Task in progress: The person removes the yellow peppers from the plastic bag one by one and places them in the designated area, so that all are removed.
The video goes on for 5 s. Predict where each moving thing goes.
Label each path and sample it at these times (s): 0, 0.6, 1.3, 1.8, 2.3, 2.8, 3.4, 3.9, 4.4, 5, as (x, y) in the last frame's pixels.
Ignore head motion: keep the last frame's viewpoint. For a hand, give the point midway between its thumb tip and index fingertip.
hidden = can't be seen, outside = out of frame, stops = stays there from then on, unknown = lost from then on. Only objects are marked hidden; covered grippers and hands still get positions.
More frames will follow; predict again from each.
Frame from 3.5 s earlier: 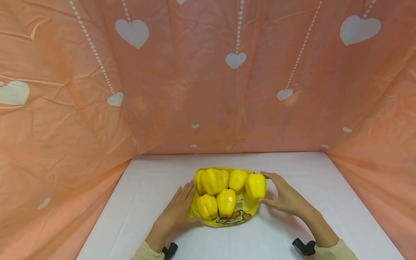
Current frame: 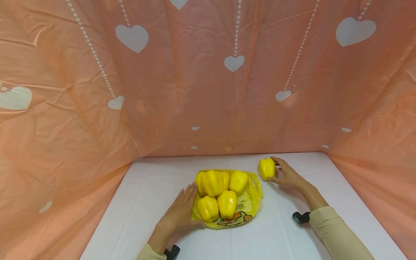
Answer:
yellow bell pepper: (213, 183) (213, 183) (213, 183) (213, 183) (213, 183) (213, 183) (213, 183) (212, 183) (214, 181) (224, 177)
right hand: (267, 169) (268, 168) (256, 167) (241, 173) (229, 179) (219, 183) (214, 183) (213, 183) (215, 181) (225, 178)

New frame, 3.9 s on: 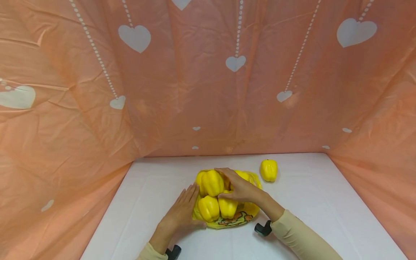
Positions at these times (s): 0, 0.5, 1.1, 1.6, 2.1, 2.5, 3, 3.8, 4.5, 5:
yellow bell pepper: (213, 183) (215, 181) (225, 178) (235, 176) (248, 173) (257, 171) (269, 169) (281, 164) (288, 165) (289, 168)
right hand: (214, 183) (216, 182) (225, 178) (236, 176) (250, 173) (259, 172) (270, 170) (282, 167) (288, 167) (289, 169)

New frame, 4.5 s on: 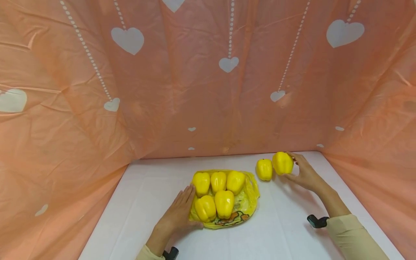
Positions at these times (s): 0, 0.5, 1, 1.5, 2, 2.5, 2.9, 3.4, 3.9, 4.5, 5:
right hand: (283, 165) (283, 167) (282, 170) (281, 170) (282, 170) (281, 168) (277, 167) (268, 169) (259, 175) (249, 180) (242, 184)

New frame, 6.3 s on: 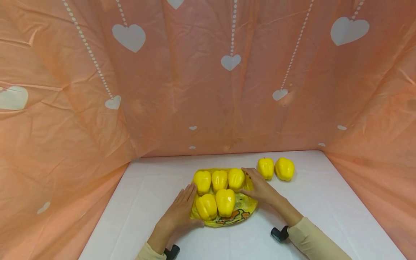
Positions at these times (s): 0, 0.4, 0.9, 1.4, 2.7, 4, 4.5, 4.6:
yellow bell pepper: (237, 179) (236, 178) (236, 178) (237, 178) (249, 177) (267, 176) (279, 176) (281, 175)
right hand: (238, 180) (236, 179) (236, 178) (237, 178) (249, 177) (269, 176) (279, 176) (281, 176)

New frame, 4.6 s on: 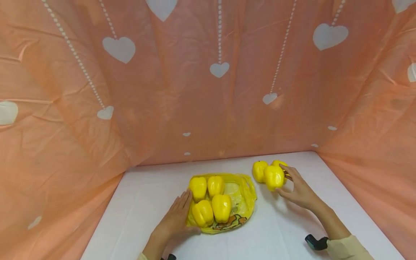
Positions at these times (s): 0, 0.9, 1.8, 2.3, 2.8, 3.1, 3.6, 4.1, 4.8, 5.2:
yellow bell pepper: (274, 178) (289, 172) (300, 170) stops
right hand: (275, 178) (291, 173) (301, 172) (301, 173) (300, 174) (299, 173) (299, 172) (299, 172) (298, 172) (291, 174)

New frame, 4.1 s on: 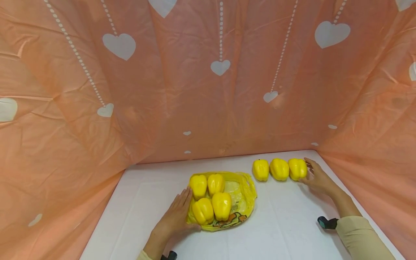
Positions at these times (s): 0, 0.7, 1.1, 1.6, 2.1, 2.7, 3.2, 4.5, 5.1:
right hand: (299, 170) (298, 171) (291, 172) (278, 176) (264, 182) (247, 192) (235, 198) (221, 205) (221, 205)

